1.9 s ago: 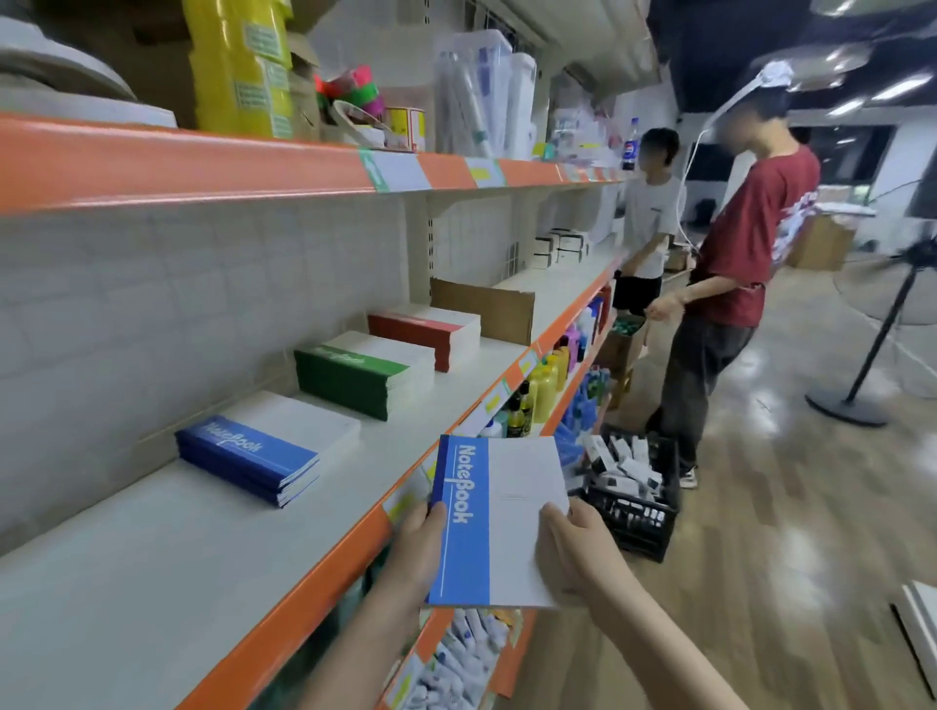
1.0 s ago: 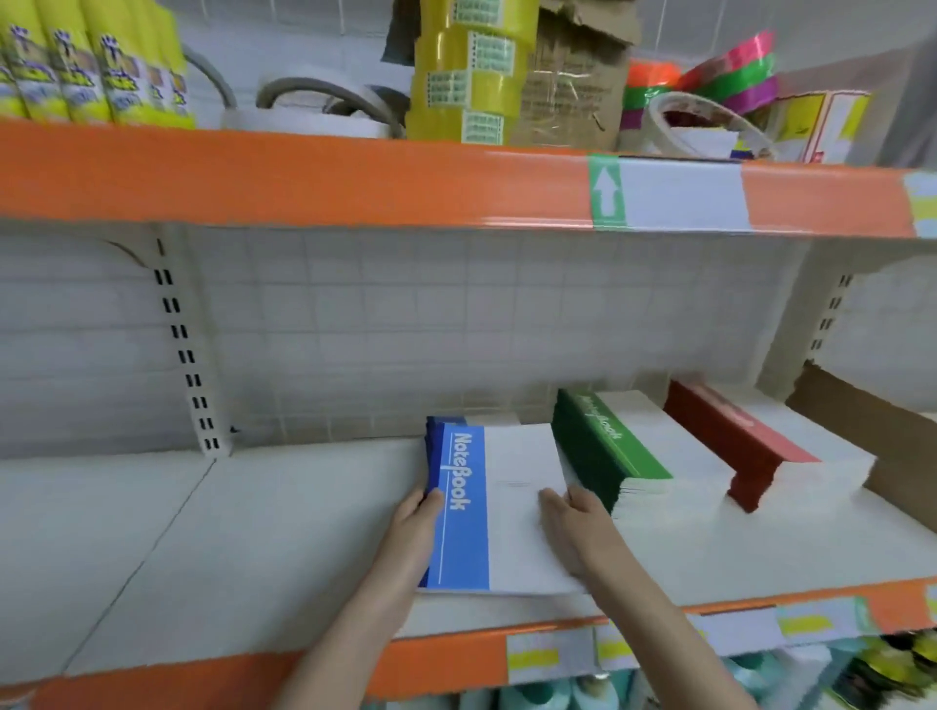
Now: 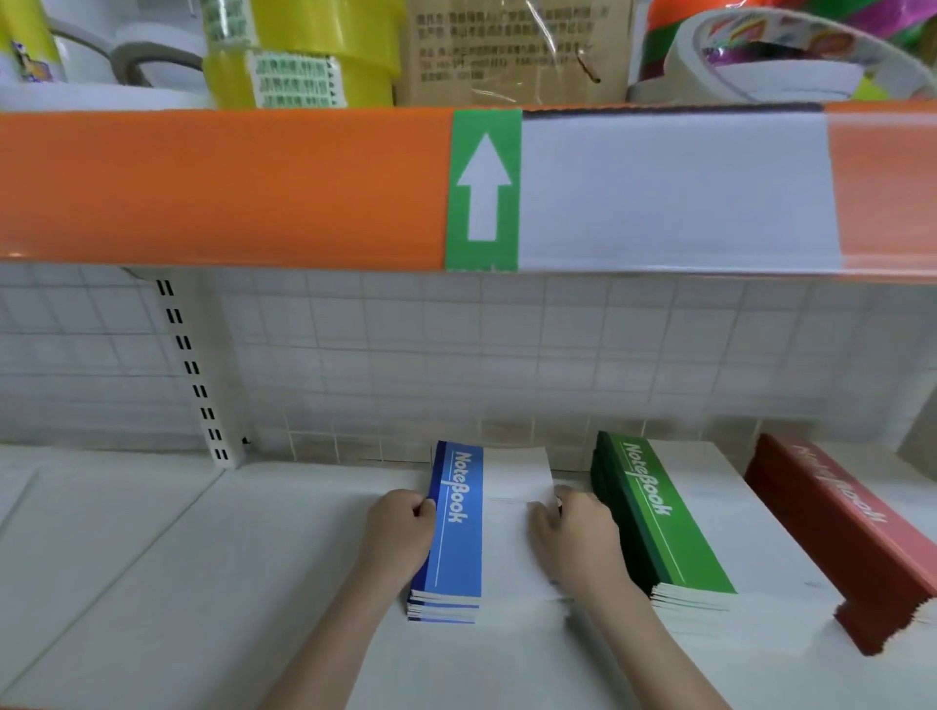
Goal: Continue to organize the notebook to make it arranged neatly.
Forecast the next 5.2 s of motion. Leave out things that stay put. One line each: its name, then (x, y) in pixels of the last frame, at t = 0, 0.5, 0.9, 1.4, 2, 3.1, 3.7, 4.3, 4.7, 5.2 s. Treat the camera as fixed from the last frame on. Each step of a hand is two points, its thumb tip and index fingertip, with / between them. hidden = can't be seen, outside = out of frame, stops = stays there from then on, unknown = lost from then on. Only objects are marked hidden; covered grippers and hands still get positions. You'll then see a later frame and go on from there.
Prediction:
left hand: (421, 498)/(418, 527) (422, 506)/(423, 532) (418, 506)/(421, 532) (343, 512)/(348, 528) outside outside outside outside outside outside
right hand: (534, 496)/(544, 513) (538, 516)/(527, 518) (525, 513)/(531, 508) (456, 502)/(475, 461) (91, 575)/(130, 519) outside outside outside outside outside

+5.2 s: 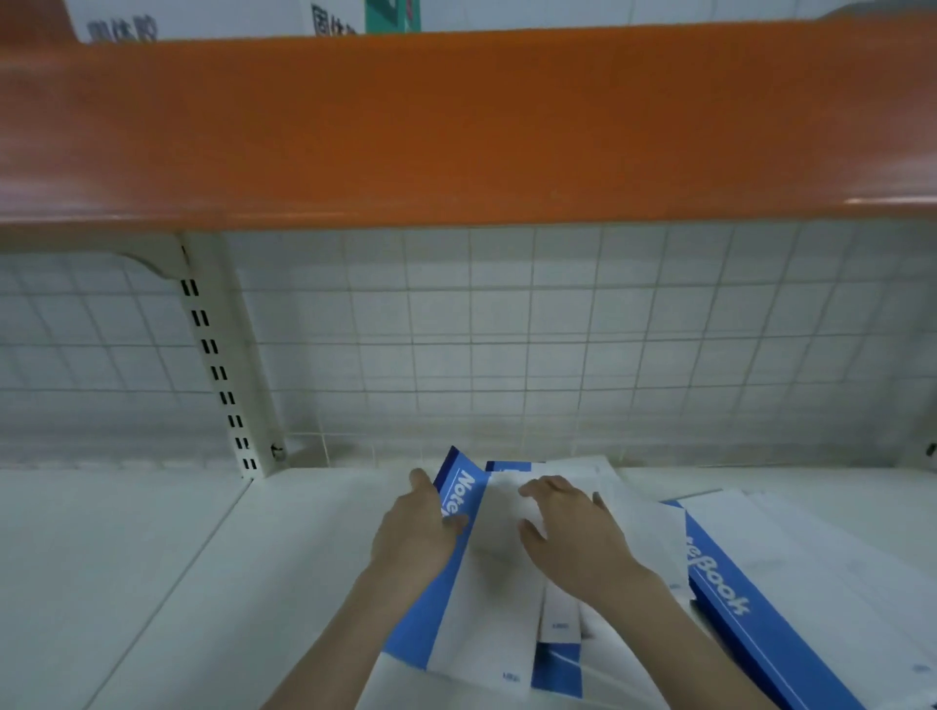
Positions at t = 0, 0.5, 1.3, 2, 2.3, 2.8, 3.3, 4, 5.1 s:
bunch of blue and white notebooks: (490, 564) (545, 536) (552, 530) (569, 525) (568, 525) (572, 525) (570, 527) (540, 536) (574, 470)
left hand: (462, 507)/(432, 499) (456, 467)/(472, 475) (472, 489)/(465, 464) (498, 511)/(491, 483) (497, 504)/(496, 473) (490, 503)/(478, 484) (504, 518)/(493, 490) (509, 516)/(492, 489) (575, 483)/(559, 465)
right hand: (521, 509)/(518, 474) (459, 583)/(478, 481) (456, 558)/(472, 493) (535, 553)/(524, 481) (501, 560)/(525, 488) (546, 558)/(531, 481) (553, 566)/(532, 483) (554, 514)/(555, 503) (630, 479)/(617, 488)

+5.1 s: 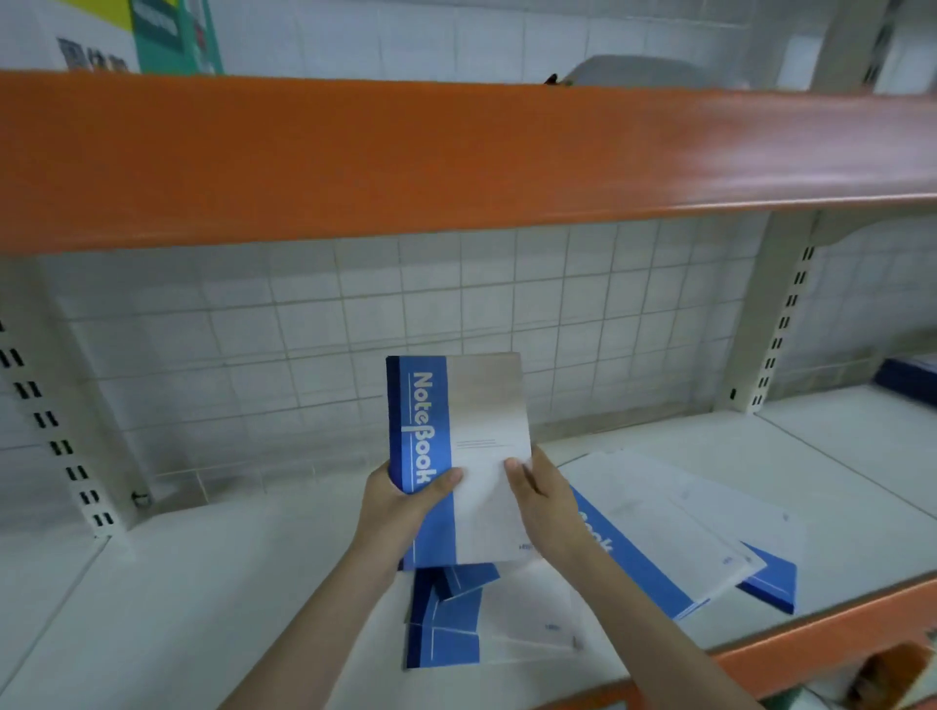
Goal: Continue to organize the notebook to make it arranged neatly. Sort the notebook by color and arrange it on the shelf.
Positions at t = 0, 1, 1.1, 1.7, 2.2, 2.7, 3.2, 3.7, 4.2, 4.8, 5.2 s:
bunch of blue and white notebooks: (463, 457) outside outside outside outside outside outside outside outside outside outside
left hand: (459, 467)/(445, 454) outside outside outside outside outside outside outside outside outside outside
right hand: (508, 455)/(498, 465) outside outside outside outside outside outside outside outside outside outside

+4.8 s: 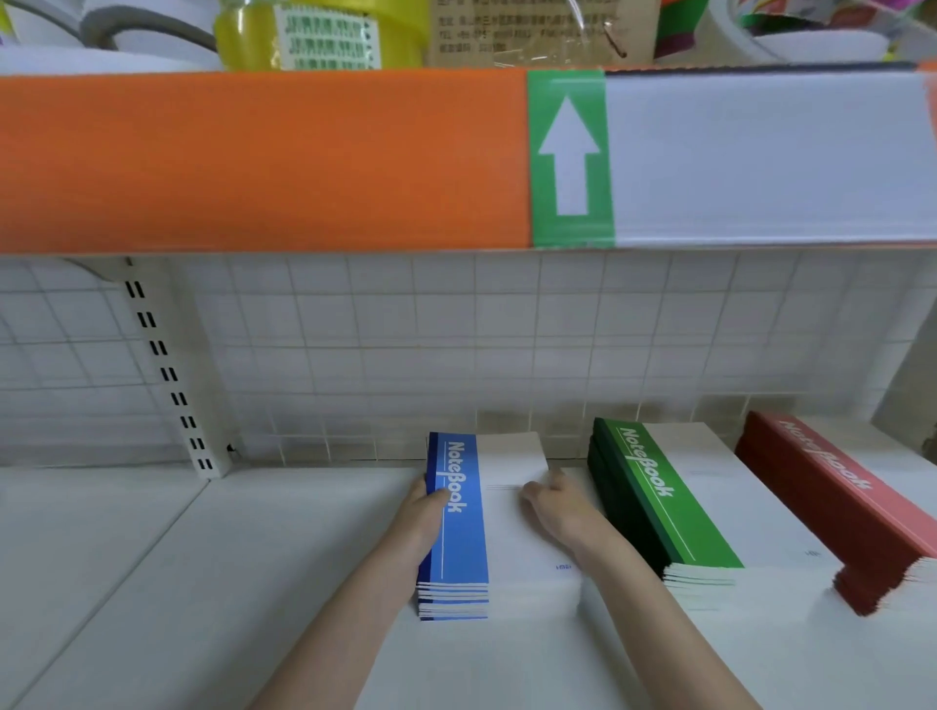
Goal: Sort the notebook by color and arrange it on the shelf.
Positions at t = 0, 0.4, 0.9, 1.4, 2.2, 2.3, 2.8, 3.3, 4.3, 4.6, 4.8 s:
bunch of blue and white notebooks: (495, 505) (499, 505) (500, 501) (515, 479) stops
left hand: (445, 487)/(450, 479) (447, 483)/(451, 478) (443, 480)/(449, 483) (296, 505)/(292, 485) outside outside outside outside outside outside outside
right hand: (526, 484)/(528, 477) (522, 478)/(533, 478) (521, 485)/(545, 482) (402, 490)/(407, 471) outside outside outside outside outside outside outside

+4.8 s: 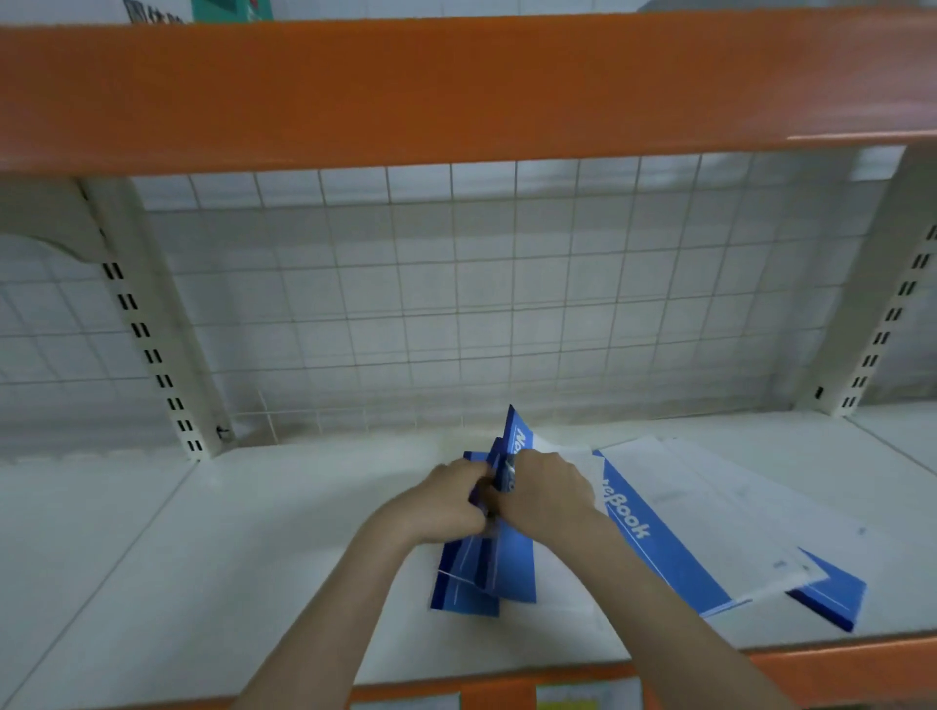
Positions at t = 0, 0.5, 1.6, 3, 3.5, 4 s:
bunch of blue and white notebooks: (527, 527) (518, 528) (552, 532) (497, 452) (502, 443) (751, 482)
left hand: (490, 522)/(493, 503) (448, 501)/(449, 506) (478, 512)/(479, 497) (482, 420)/(469, 425) (505, 440)/(484, 433) (692, 431)/(695, 458)
right hand: (484, 486)/(516, 491) (499, 493)/(496, 499) (531, 485)/(525, 493) (519, 431)/(538, 410) (551, 437)/(557, 442) (842, 470)/(834, 506)

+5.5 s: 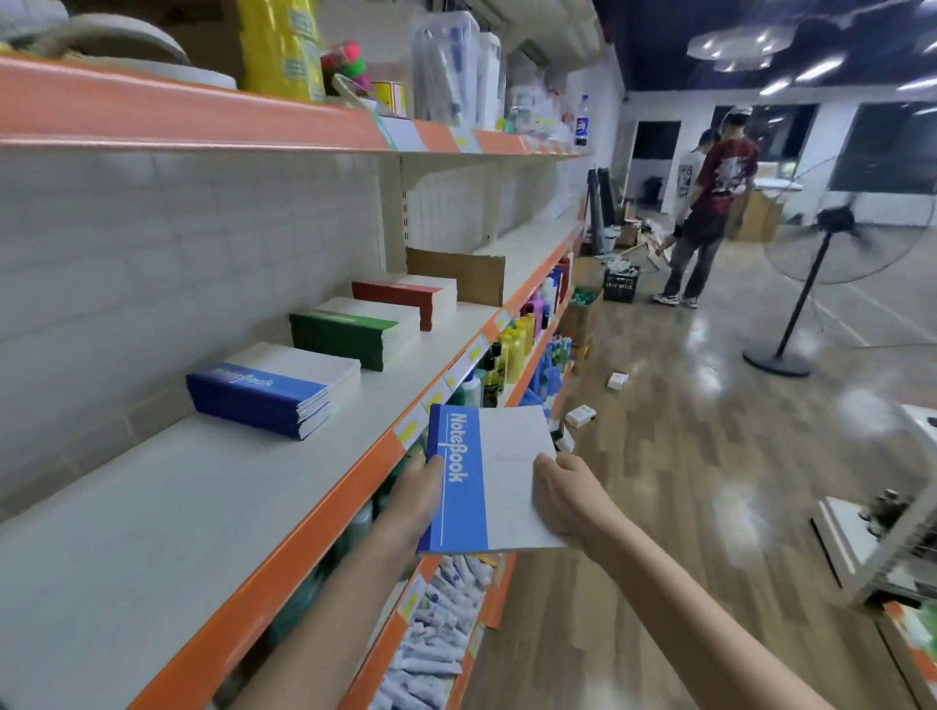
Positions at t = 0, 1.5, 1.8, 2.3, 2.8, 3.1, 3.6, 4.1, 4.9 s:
bunch of blue and white notebooks: (490, 477) (298, 351) (280, 356) (284, 372) stops
left hand: (442, 456)/(458, 470) (248, 359)/(271, 365) (233, 368)/(241, 384) (237, 379)/(242, 393) (236, 391)/(246, 388) (238, 377)/(248, 379) (237, 373)/(238, 381) (219, 383)/(219, 399) outside
right hand: (541, 457)/(543, 476) (315, 327)/(318, 339) (307, 334)/(319, 335) (310, 347)/(321, 351) (310, 348)/(311, 359) (297, 350)/(289, 351) (296, 357)/(298, 352) (295, 348)/(300, 340) (63, 545)/(32, 546)

